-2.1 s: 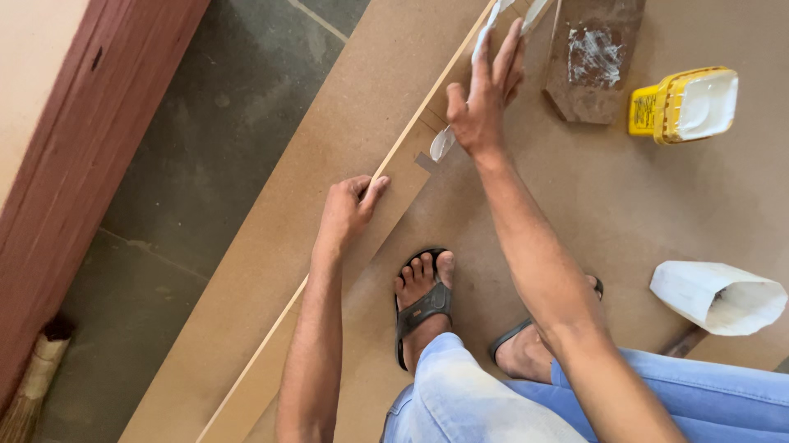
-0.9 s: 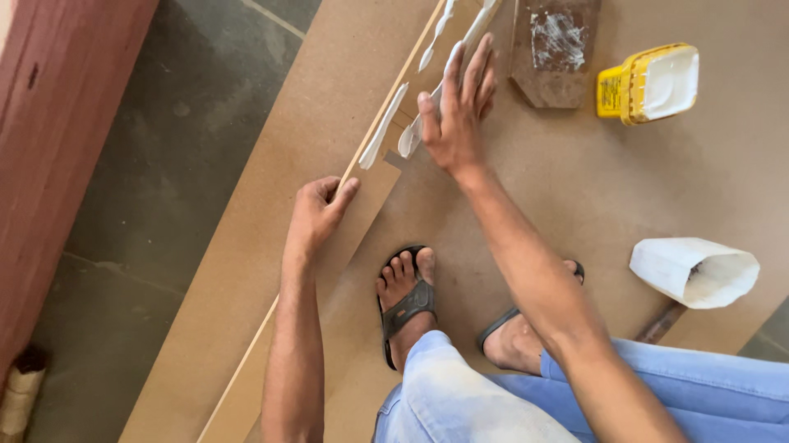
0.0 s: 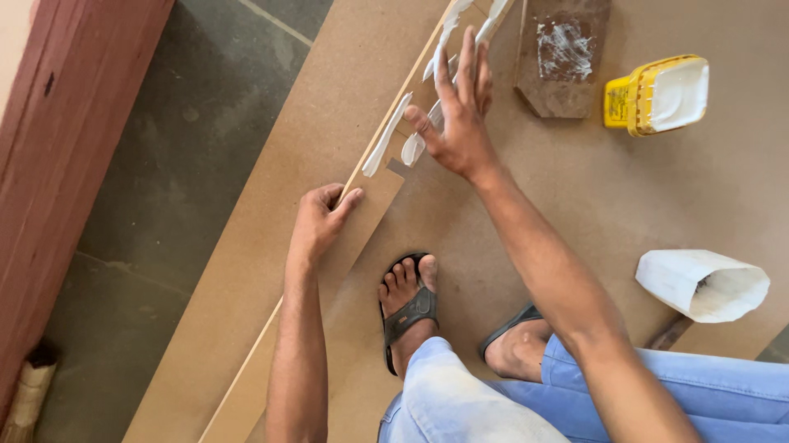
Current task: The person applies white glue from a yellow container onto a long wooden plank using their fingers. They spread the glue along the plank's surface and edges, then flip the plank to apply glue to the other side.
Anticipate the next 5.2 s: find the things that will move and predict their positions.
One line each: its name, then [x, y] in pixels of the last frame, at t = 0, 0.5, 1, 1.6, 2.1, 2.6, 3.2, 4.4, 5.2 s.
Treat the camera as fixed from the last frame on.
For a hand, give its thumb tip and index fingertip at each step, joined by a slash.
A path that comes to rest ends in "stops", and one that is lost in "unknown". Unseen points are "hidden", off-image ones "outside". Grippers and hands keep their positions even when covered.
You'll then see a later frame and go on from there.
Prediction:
long notched wooden plank: [351, 231] [350, 236] [362, 216] [383, 220] stops
yellow glue container: [657, 96] [657, 96] [657, 96] [657, 96] [657, 96] [657, 96] [657, 96] [657, 96] outside
left hand: [360, 191]/[342, 212] [358, 194]/[342, 214] [353, 201]/[338, 221] [498, 175]/[502, 161] [489, 190]/[505, 166] [479, 190]/[497, 159] [475, 210]/[486, 183] [495, 181]/[505, 146] [352, 357]/[330, 329]
right hand: [411, 116]/[446, 48] [404, 147]/[430, 89] [593, 122]/[664, 85] [599, 141]/[625, 113] [531, 79]/[559, 29] outside [466, 93]/[501, 36] [560, 107]/[570, 41] [683, 34]/outside

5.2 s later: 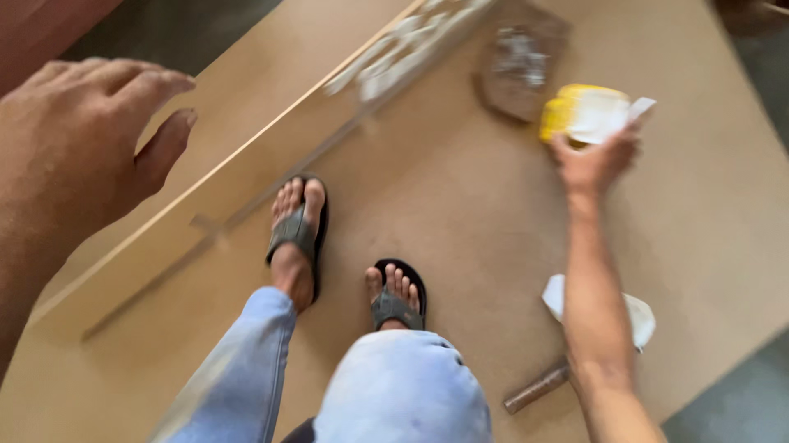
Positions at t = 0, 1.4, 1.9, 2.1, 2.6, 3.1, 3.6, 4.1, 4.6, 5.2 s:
long notched wooden plank: [284, 154] [274, 162] [272, 152] [285, 147] [292, 146] [280, 161] [286, 142] [276, 142] [279, 142] [280, 135]
yellow glue container: [587, 116] [385, 228] stops
left hand: [184, 118]/[179, 85] [158, 286]/[115, 235] [151, 285]/[111, 239] [152, 289]/[119, 242] [152, 283]/[112, 234] [150, 280]/[110, 229] [149, 277]/[110, 227] [156, 273]/[118, 227] stops
right hand: [560, 137]/[644, 108] [393, 229]/[445, 199] [340, 252]/[367, 214] [295, 201]/[316, 162] [294, 126]/[311, 83] [216, 185]/[231, 144] [151, 233]/[147, 197] [323, 236]/[365, 214] [370, 249]/[432, 220] [300, 226]/[326, 184]

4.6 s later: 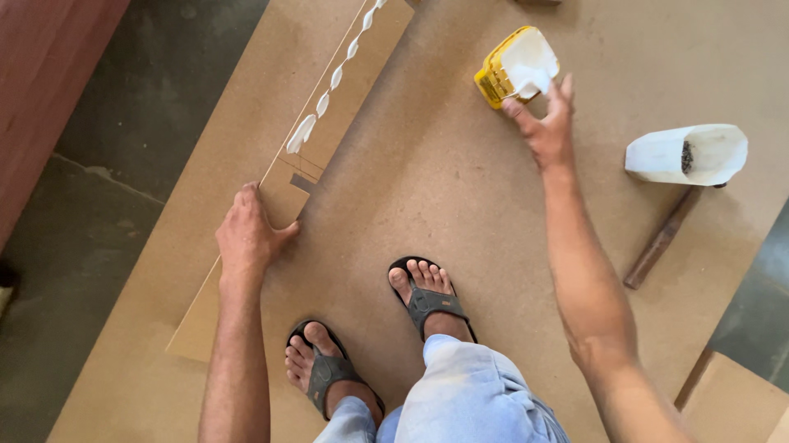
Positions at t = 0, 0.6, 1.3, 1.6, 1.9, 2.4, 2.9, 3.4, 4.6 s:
right hand: [500, 106]/[536, 69] [428, 111]/[438, 64] [387, 82]/[395, 24] [362, 126]/[368, 65] [337, 174]/[336, 117] [347, 208]/[314, 171] [470, 112]/[501, 58] [490, 123]/[527, 71] [379, 48]/[402, 5]

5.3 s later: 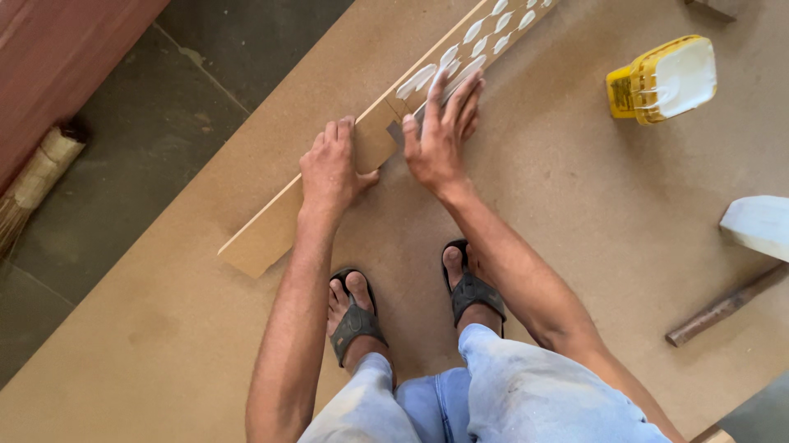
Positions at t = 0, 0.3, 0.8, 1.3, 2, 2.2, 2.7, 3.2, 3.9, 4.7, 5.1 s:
long notched wooden plank: [446, 64] [450, 68] [458, 57] [451, 56] [447, 62] [447, 62] [453, 55] [446, 54] [444, 51] [439, 41] [446, 36]
left hand: [376, 178]/[348, 120] [375, 176]/[347, 120] [375, 176]/[346, 118] [370, 176]/[343, 115] [369, 178]/[343, 113] [369, 177]/[344, 112] [370, 177]/[347, 109] [369, 172]/[338, 125] [364, 169]/[336, 121] [355, 164]/[330, 122] [356, 165]/[331, 124]
right hand: [409, 115]/[451, 68] [386, 143]/[417, 94] [439, 155]/[464, 102] [427, 165]/[420, 115] [451, 143]/[452, 79] [434, 174]/[408, 133] [524, 55]/outside [527, 43]/outside [517, 70]/outside [527, 75]/[517, 5] [550, 21]/outside

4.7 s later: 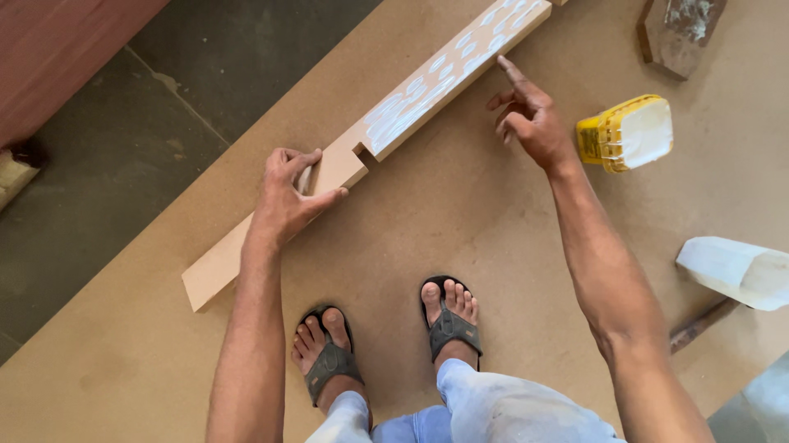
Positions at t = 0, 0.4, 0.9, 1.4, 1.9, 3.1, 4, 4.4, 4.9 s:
long notched wooden plank: [432, 84] [438, 80] [441, 84] [441, 83] [440, 85] [443, 77] [408, 107] [404, 113] [405, 113]
left hand: [344, 198]/[319, 154] [344, 198]/[320, 156] [349, 196]/[323, 150] [350, 198]/[323, 153] [351, 198]/[325, 151] [357, 196]/[324, 151] [258, 272]/[203, 259] [262, 280]/[207, 265] [272, 273]/[189, 252]
right hand: [511, 119]/[504, 56] [531, 71]/outside [430, 176]/[417, 129] [455, 144]/[455, 93] [513, 137]/[498, 88] [578, 166]/[586, 134] [243, 217]/[212, 226] [243, 231]/[212, 250] [288, 207]/[248, 225]

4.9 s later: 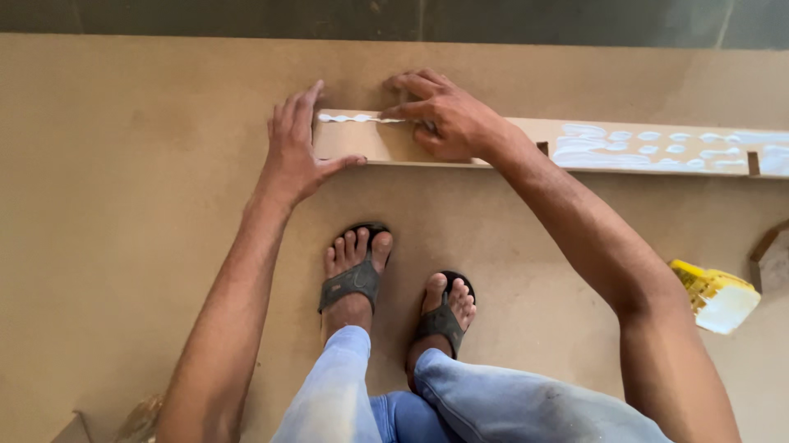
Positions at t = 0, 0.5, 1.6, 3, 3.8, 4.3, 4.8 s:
long notched wooden plank: [604, 145] [615, 145] [676, 172] [628, 185] [615, 173] [607, 168] [611, 162]
left hand: [363, 171]/[319, 93] [365, 170]/[349, 94] [445, 186]/[447, 134] [484, 207]/[484, 154] [467, 196]/[461, 149] [468, 196]/[459, 148] [488, 188]/[462, 144]
right hand: [428, 131]/[384, 115] [473, 137]/[431, 115] [603, 191]/[660, 173] [526, 179]/[588, 167] [628, 287]/[690, 289] [628, 302]/[647, 301] [590, 222]/[610, 196]

